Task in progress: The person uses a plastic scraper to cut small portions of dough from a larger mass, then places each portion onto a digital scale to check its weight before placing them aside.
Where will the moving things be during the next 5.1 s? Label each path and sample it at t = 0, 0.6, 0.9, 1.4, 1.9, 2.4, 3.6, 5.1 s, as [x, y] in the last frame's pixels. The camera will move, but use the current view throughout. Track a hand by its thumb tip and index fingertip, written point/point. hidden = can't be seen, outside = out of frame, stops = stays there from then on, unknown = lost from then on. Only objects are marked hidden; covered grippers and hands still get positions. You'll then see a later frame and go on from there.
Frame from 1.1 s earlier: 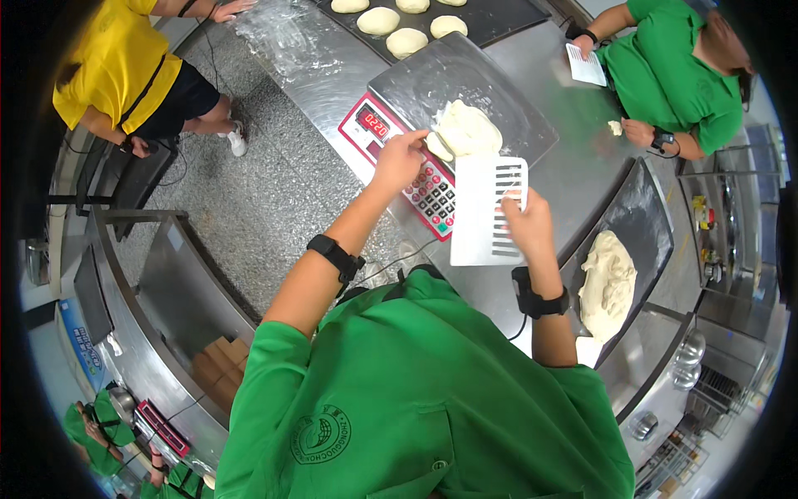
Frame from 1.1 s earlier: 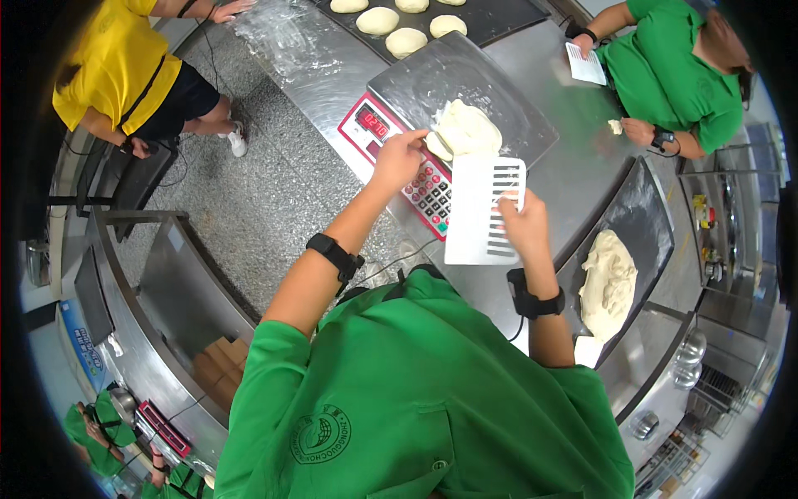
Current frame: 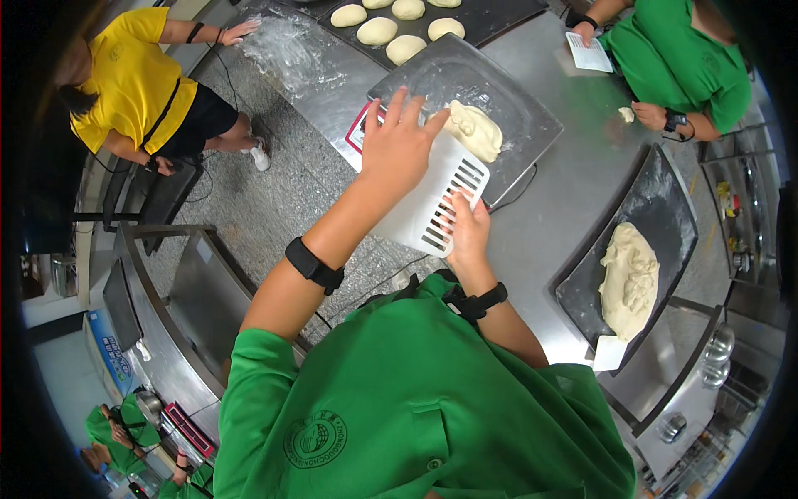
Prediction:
white slotted plastic scraper: [434, 197] [450, 170] [461, 155] [516, 167] [658, 289] [651, 306] [655, 218] [553, 165]
small scrap of dough: hidden [451, 103] [452, 108] [530, 119] hidden hidden hidden hidden
left hand: [413, 137]/[447, 113] [411, 144]/[448, 109] [414, 159]/[436, 123] [421, 150]/[427, 127] [427, 158]/[434, 166] [407, 162]/[408, 189] [294, 194]/[302, 175] [244, 215]/[249, 220]
right hand: [459, 193]/[455, 189] [469, 171]/[463, 167] [478, 166]/[472, 159] [546, 182]/[543, 177] [658, 310]/[662, 307] [648, 320]/[655, 312] [654, 249]/[661, 244] [568, 194]/[570, 188]

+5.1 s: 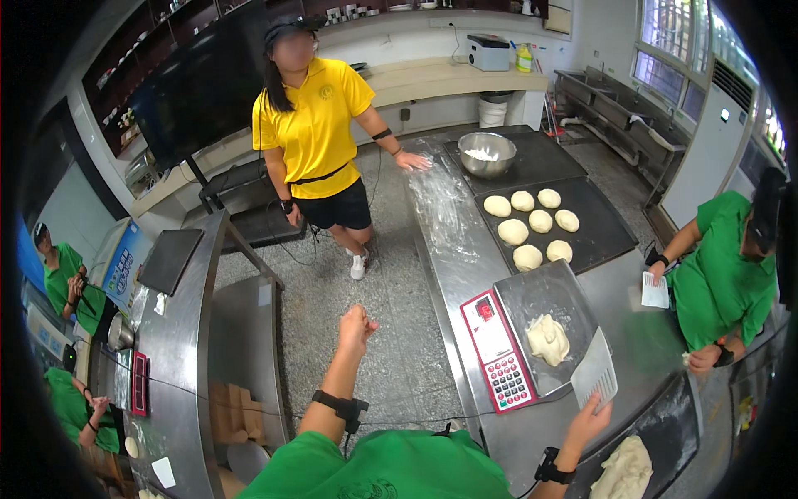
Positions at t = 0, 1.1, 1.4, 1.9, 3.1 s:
white slotted plastic scraper: [595, 373] [599, 359] [607, 372] [603, 361] [597, 394]
left hand: [361, 309]/[364, 315] [369, 311]/[372, 317] [356, 304]/[358, 317] [368, 310]/[371, 312] [457, 348]/[456, 325]
right hand: [598, 395]/[600, 392] [610, 380]/[613, 375] [614, 389]/[616, 385] [612, 379]/[615, 372] [616, 394]/[613, 392]

